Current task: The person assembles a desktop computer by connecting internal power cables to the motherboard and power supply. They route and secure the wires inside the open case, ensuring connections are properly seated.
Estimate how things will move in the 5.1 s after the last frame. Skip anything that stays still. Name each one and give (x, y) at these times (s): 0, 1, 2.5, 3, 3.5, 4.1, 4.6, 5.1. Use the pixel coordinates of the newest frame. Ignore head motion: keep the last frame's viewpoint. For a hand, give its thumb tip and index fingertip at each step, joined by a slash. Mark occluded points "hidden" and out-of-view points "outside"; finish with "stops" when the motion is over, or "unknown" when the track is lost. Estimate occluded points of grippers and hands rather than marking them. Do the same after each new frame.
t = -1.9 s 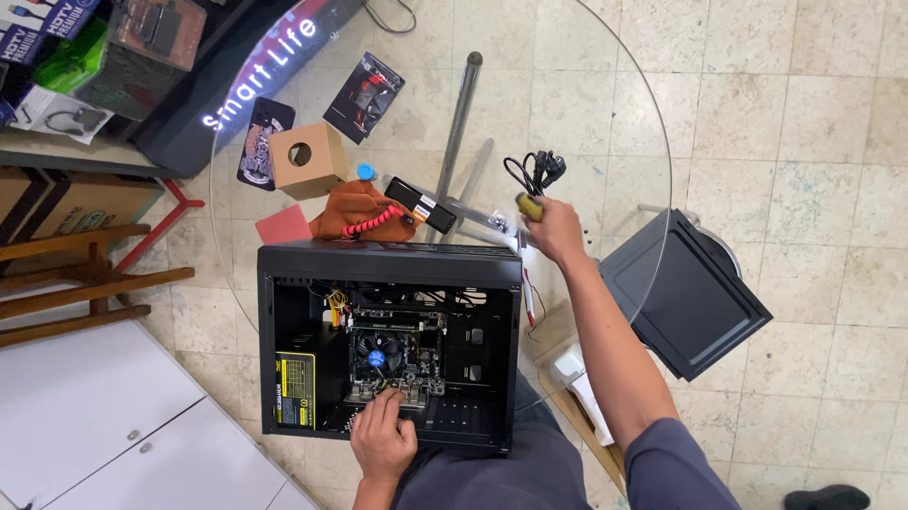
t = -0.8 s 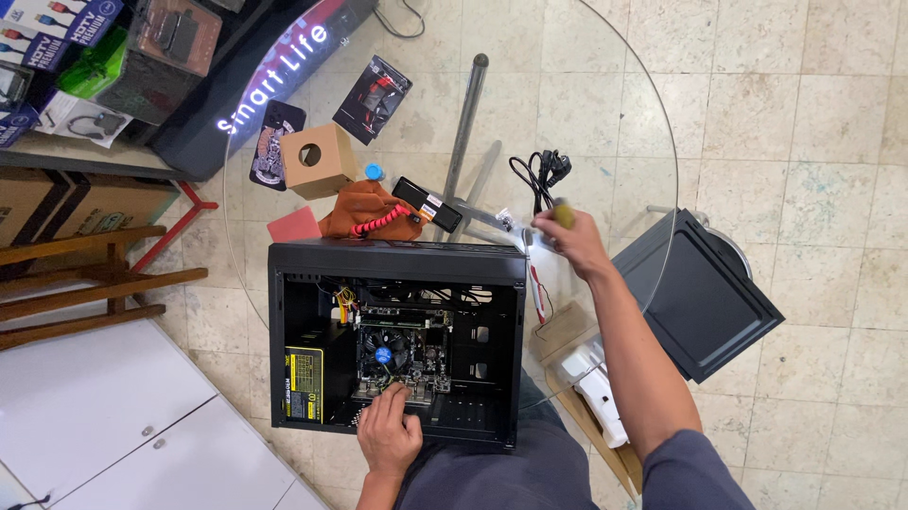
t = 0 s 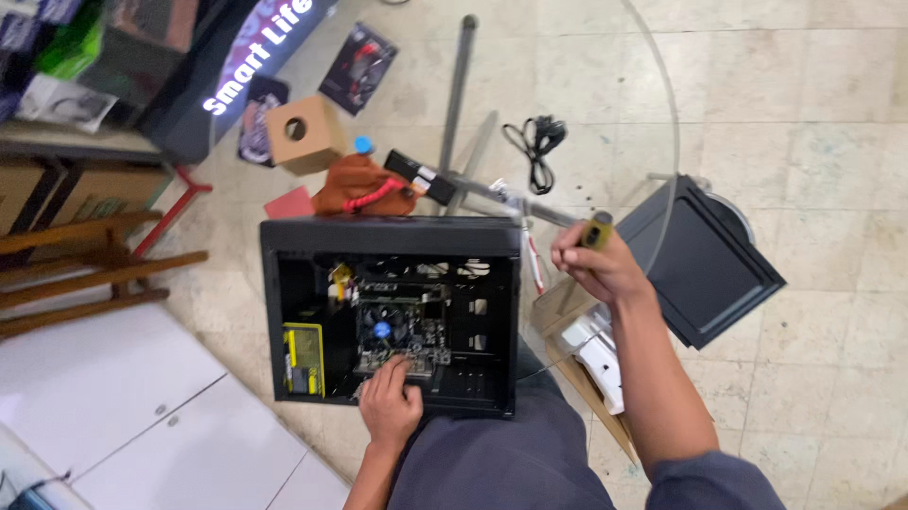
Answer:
yellow-handled screwdriver: (590, 244) (441, 463) (422, 505) (440, 468) (421, 386) (373, 296) (371, 291) (330, 312)
left hand: (407, 390)/(412, 365) (381, 421)/(383, 418) (319, 450)/(306, 444) (321, 448)/(315, 424) (327, 393)/(325, 389) (346, 396)/(346, 384) stops
right hand: (567, 256)/(563, 253) (416, 453)/(422, 437) outside/(462, 506) (479, 502)/(497, 463) (443, 397)/(474, 375) (366, 301)/(382, 274) (360, 298)/(374, 269) (321, 319)/(315, 300)

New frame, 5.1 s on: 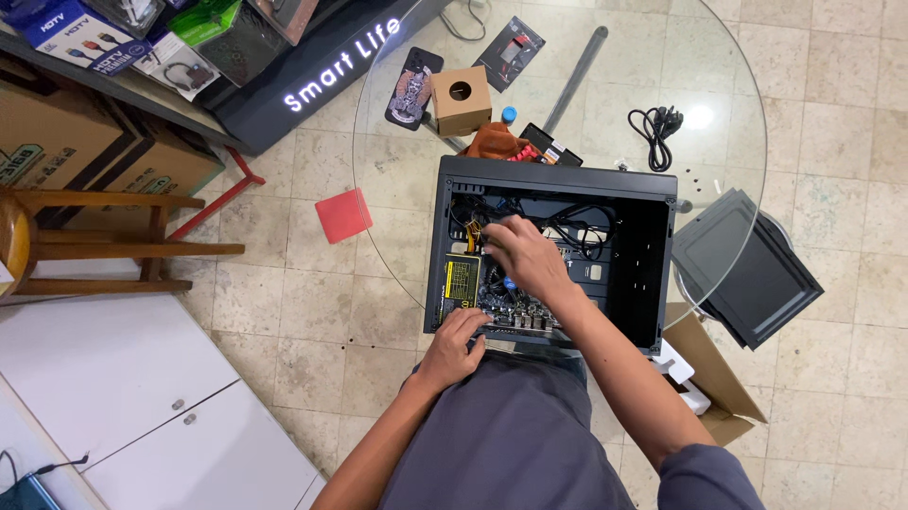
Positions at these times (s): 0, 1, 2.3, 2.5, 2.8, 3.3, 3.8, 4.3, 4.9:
right hand: (485, 248)/(484, 228) (481, 245)/(491, 239) (487, 246)/(492, 231) (490, 240)/(497, 220) (485, 239)/(499, 223) (489, 245)/(503, 235) (478, 242)/(502, 233) (490, 246)/(476, 225) (477, 249)/(481, 219)

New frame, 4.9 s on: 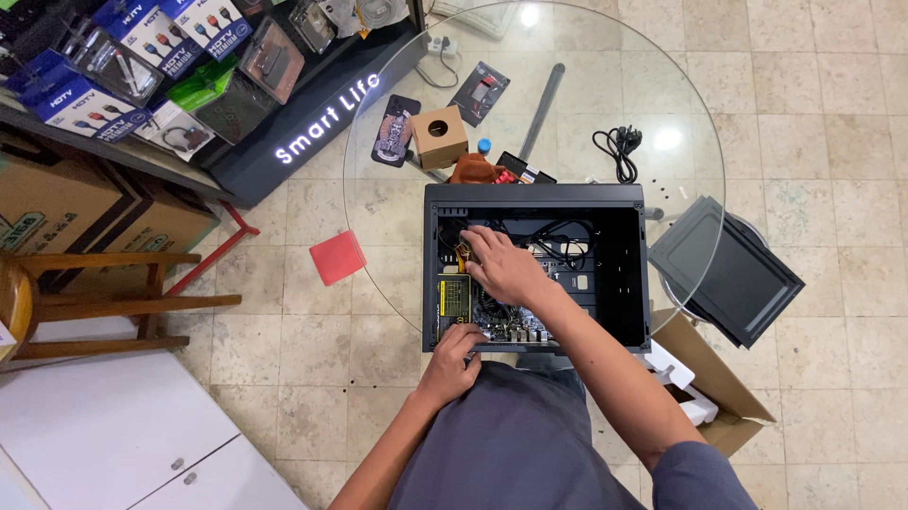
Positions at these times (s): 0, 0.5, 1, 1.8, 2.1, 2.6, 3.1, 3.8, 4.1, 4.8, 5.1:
yellow-handled screwdriver: (470, 248) (466, 249) (469, 251) (466, 253) (466, 251) (485, 247) (743, 241) (622, 245) (633, 241) (664, 213) (664, 213)
multicolored power supply cable bundle: (460, 256) (460, 256) (460, 256) hidden hidden hidden (472, 243) (462, 250) (466, 251) (474, 260) (470, 252)
left hand: (478, 354)/(487, 343) (478, 353)/(488, 344) (476, 354)/(487, 343) (478, 353)/(488, 344) (478, 355)/(489, 344) (483, 351)/(488, 337) (470, 249)/(458, 246) (457, 263)/(440, 245) (457, 267)/(453, 244) (455, 266)/(464, 258) (475, 264)/(467, 258)
right hand: (464, 263)/(465, 237) (462, 261)/(471, 249) (465, 259)/(466, 241) (463, 265)/(467, 248) (463, 261)/(470, 247) (479, 250)/(485, 242) (734, 273)/(748, 256) (626, 267)/(632, 251) (636, 266)/(650, 245) (481, 273)/(477, 268) (470, 266)/(466, 264)

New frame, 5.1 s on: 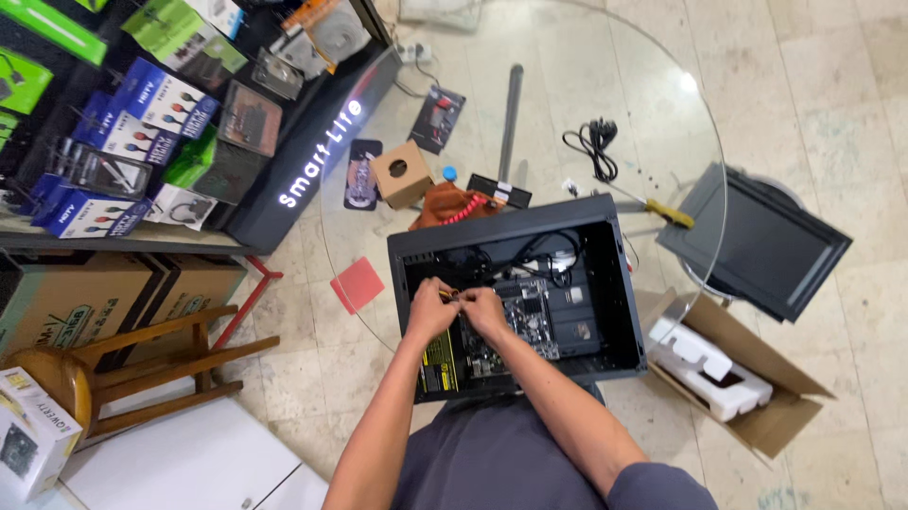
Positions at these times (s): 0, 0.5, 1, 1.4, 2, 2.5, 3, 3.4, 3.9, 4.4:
multicolored power supply cable bundle: (448, 293) (457, 293) (461, 290) stops
left hand: (458, 302)/(451, 296) (448, 293)/(449, 293) (461, 297)/(472, 294) (459, 287)/(465, 289) (463, 307)/(466, 299) stops
right hand: (458, 301)/(455, 298) (456, 293)/(457, 297) (454, 297)/(471, 298) stops

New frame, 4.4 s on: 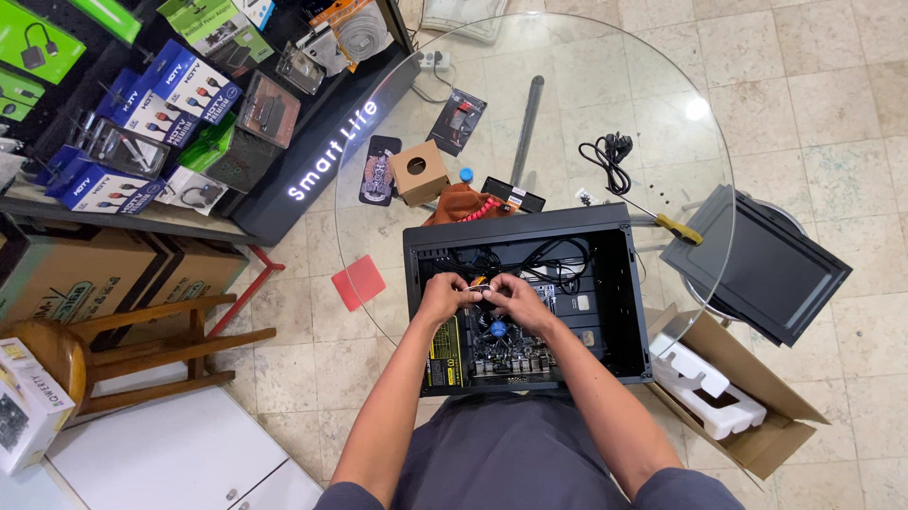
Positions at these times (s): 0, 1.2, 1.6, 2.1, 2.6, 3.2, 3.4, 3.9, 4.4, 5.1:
multicolored power supply cable bundle: (478, 285) (464, 302) (478, 330) (477, 328) (471, 270) (464, 270) (464, 270) (461, 269) (496, 295) (476, 318)
white twist tie: (480, 289) (498, 340) (513, 385) (525, 381) (661, 294) hidden hidden hidden hidden hidden
left hand: (481, 298)/(470, 291) (506, 350)/(489, 357) (505, 390)/(508, 389) (508, 368)/(513, 367) (460, 301)/(446, 280) (457, 356)/(446, 340) (463, 361)/(448, 342) (464, 365)/(446, 340) (482, 363)/(461, 340) (475, 335)/(468, 317)
right hand: (483, 292)/(489, 291) (486, 336)/(496, 337) (515, 379)/(520, 384) (518, 377)/(531, 386) (664, 295)/(668, 293) (625, 306)/(615, 292) (650, 280)/(645, 269) (469, 259)/(484, 251) (521, 319)/(524, 298) (513, 347)/(502, 324)

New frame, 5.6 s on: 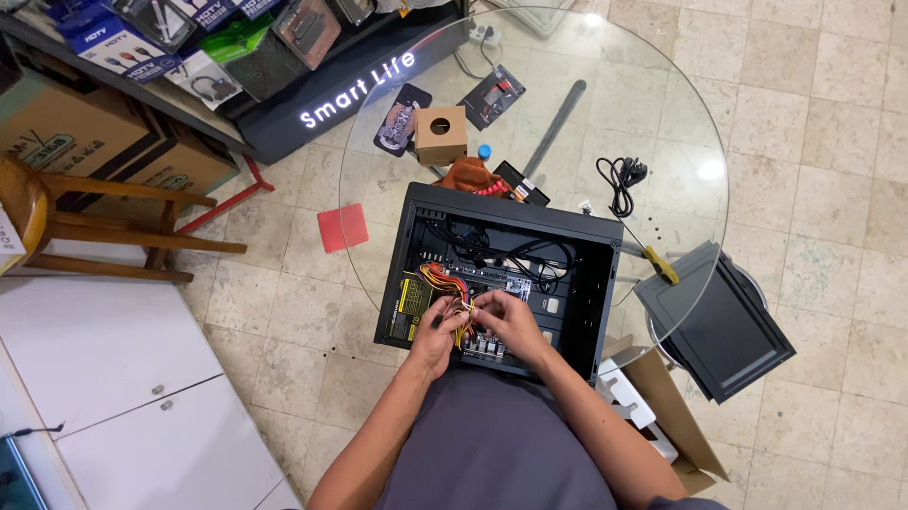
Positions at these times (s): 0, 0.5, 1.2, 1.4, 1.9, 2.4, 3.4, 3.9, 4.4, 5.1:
multicolored power supply cable bundle: (453, 288) (455, 288) (466, 282) (465, 285) (466, 283) (468, 289) (469, 290) (472, 292) (490, 271) (480, 270)
left hand: (467, 315)/(464, 302) (476, 304)/(469, 294) (491, 302)/(479, 289) (489, 308)/(477, 294) (492, 301)/(480, 293) (492, 309)/(483, 297) (468, 311)/(472, 306) (453, 319)/(453, 311) (452, 318)/(454, 310) (464, 335)/(464, 329)
right hand: (470, 313)/(473, 305) (489, 301)/(487, 307) (508, 310)/(504, 312) (499, 312)/(500, 313) (495, 303)/(500, 302) (512, 290)/(507, 298) (474, 317)/(484, 310) (492, 296)/(481, 297) (505, 288)/(522, 267) (471, 332)/(459, 317)

